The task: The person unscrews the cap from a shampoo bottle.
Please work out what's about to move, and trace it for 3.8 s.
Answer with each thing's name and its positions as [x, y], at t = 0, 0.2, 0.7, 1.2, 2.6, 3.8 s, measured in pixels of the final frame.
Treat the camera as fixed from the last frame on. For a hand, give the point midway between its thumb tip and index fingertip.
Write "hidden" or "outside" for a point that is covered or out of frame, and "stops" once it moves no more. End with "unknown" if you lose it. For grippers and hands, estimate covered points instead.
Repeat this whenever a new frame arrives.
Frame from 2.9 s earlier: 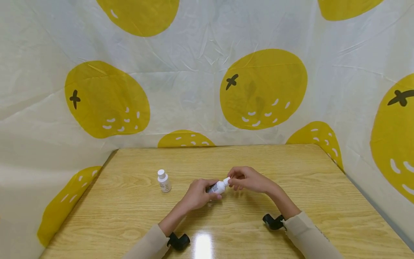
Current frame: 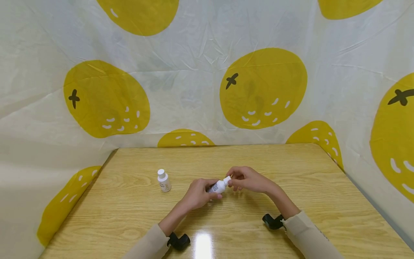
white bottle cap: [228, 180] [228, 180] [228, 180] [228, 180] [230, 179] [240, 171]
right hand: [231, 182] [231, 182] [232, 182] [232, 182] [232, 182] [243, 172]

